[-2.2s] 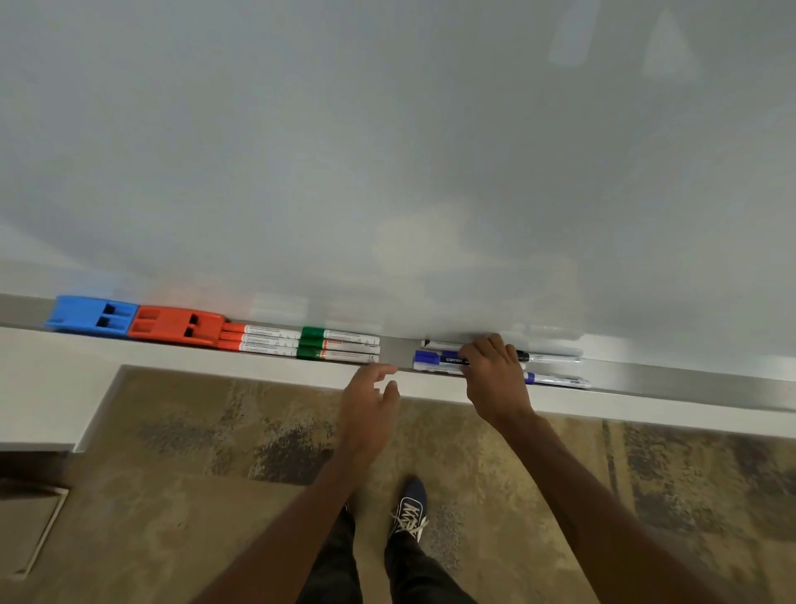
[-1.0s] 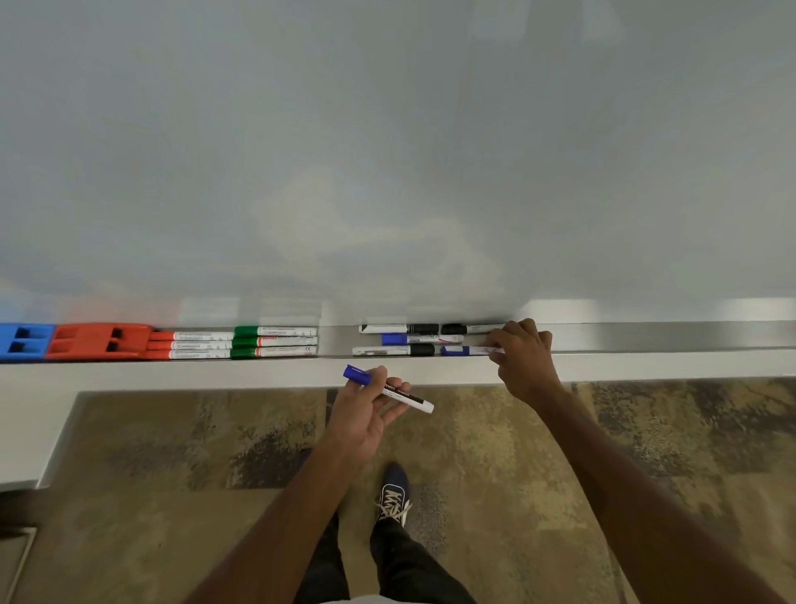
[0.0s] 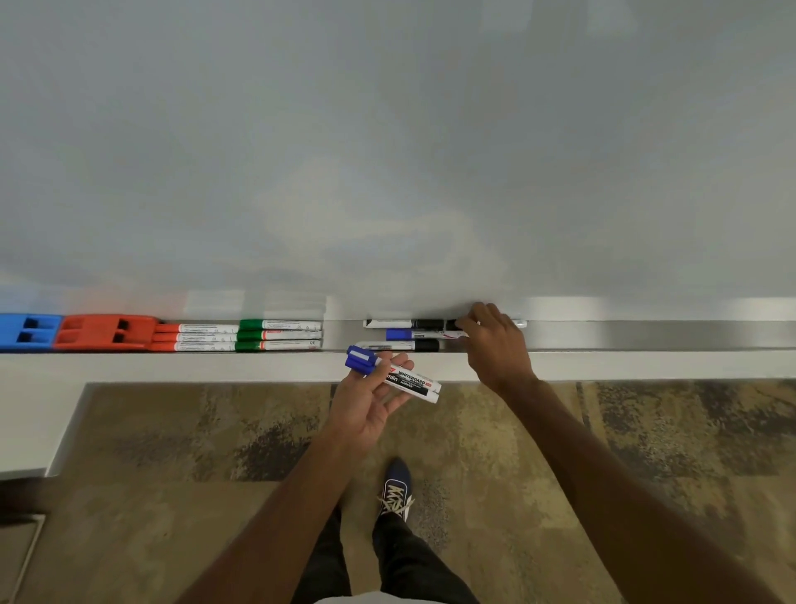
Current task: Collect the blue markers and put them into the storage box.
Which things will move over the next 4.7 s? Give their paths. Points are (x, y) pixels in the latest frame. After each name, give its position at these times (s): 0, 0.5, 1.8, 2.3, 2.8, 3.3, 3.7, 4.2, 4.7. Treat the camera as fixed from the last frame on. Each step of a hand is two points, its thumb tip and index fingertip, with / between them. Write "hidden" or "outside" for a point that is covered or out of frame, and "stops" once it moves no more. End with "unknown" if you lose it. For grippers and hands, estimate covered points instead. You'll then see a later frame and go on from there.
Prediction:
blue marker with black label: (393, 382) (387, 382) (337, 391) (339, 386) (355, 385) (354, 382) (354, 373) (372, 353) (364, 344)
blue marker: (394, 371) (387, 371) (336, 378) (339, 375) (356, 374) (355, 372) (357, 363) (369, 345) (363, 334)
blue marker with red print: (425, 334) (424, 333) (337, 367) (340, 364) (357, 364) (357, 361) (358, 352) (373, 332) (361, 323)
black marker: (403, 324) (403, 324) (398, 337) (423, 338) (482, 334) stops
black marker: (398, 345) (398, 345) (392, 346) (437, 345) (485, 345) (483, 345) (493, 344) stops
left hand: (390, 366)/(393, 358) (383, 366)/(388, 359) (337, 370)/(339, 365) (340, 369)/(341, 364) (358, 366)/(360, 367) (358, 366)/(359, 365) (355, 352)/(357, 352) (335, 350)/(336, 352) (379, 382)/(357, 333)
right hand: (475, 346)/(467, 332) (466, 346)/(467, 339) (397, 358)/(405, 337) (451, 347)/(434, 338) (496, 344)/(492, 334) (487, 342)/(487, 327) (395, 363)/(395, 351) (405, 344)/(406, 334) (391, 326)/(393, 322)

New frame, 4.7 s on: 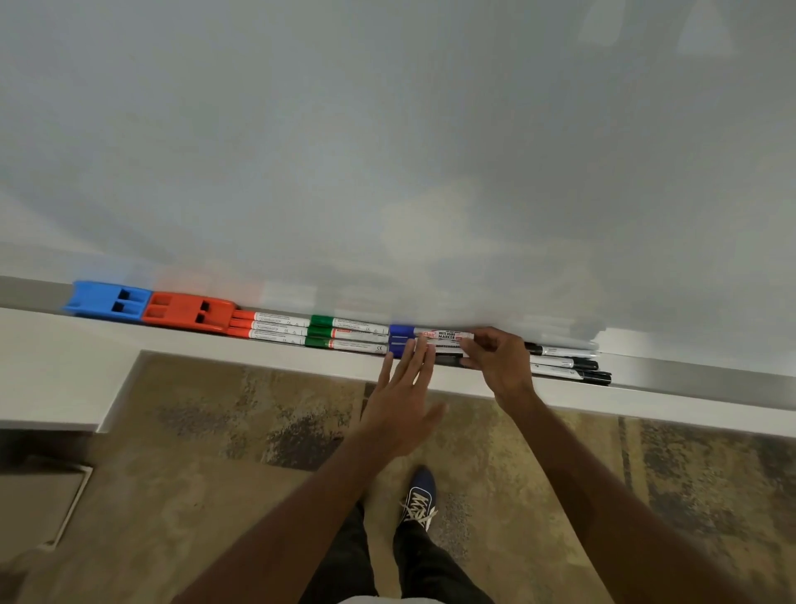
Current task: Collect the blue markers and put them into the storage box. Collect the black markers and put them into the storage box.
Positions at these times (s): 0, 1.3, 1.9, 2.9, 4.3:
black marker: (557, 361) (556, 363) (557, 363) (578, 373) (570, 401)
black marker: (570, 374) (558, 375) (570, 376) (523, 377) (527, 428)
left hand: (449, 397)/(430, 344) (460, 396)/(443, 347) (468, 412)/(452, 366) (526, 379)/(516, 374) (535, 426)/(535, 424)
right hand: (462, 341)/(464, 337) (559, 382)/(554, 364) (609, 391)/(604, 376) (589, 367)/(581, 367) (544, 414)/(552, 396)

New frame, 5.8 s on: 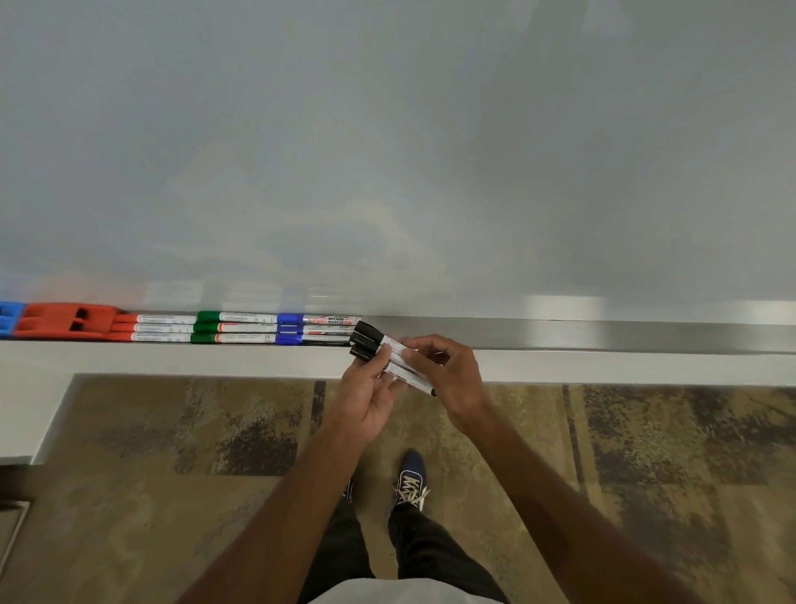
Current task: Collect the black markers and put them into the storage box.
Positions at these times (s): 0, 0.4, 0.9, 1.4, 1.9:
black marker: (396, 359) (397, 347) (413, 329) (402, 330) (403, 327)
black marker: (392, 371) (396, 358) (413, 339) (403, 340) (404, 339)
black marker: (397, 347) (398, 337) (414, 320) (403, 322) (403, 319)
left hand: (391, 350)/(399, 340) (392, 337)/(399, 331) (392, 354)/(376, 329) (419, 373)/(397, 326) (421, 374)/(398, 325)
right hand: (403, 351)/(403, 343) (423, 353)/(423, 345) (439, 327)/(440, 319) (424, 311)/(433, 321) (425, 300)/(430, 320)

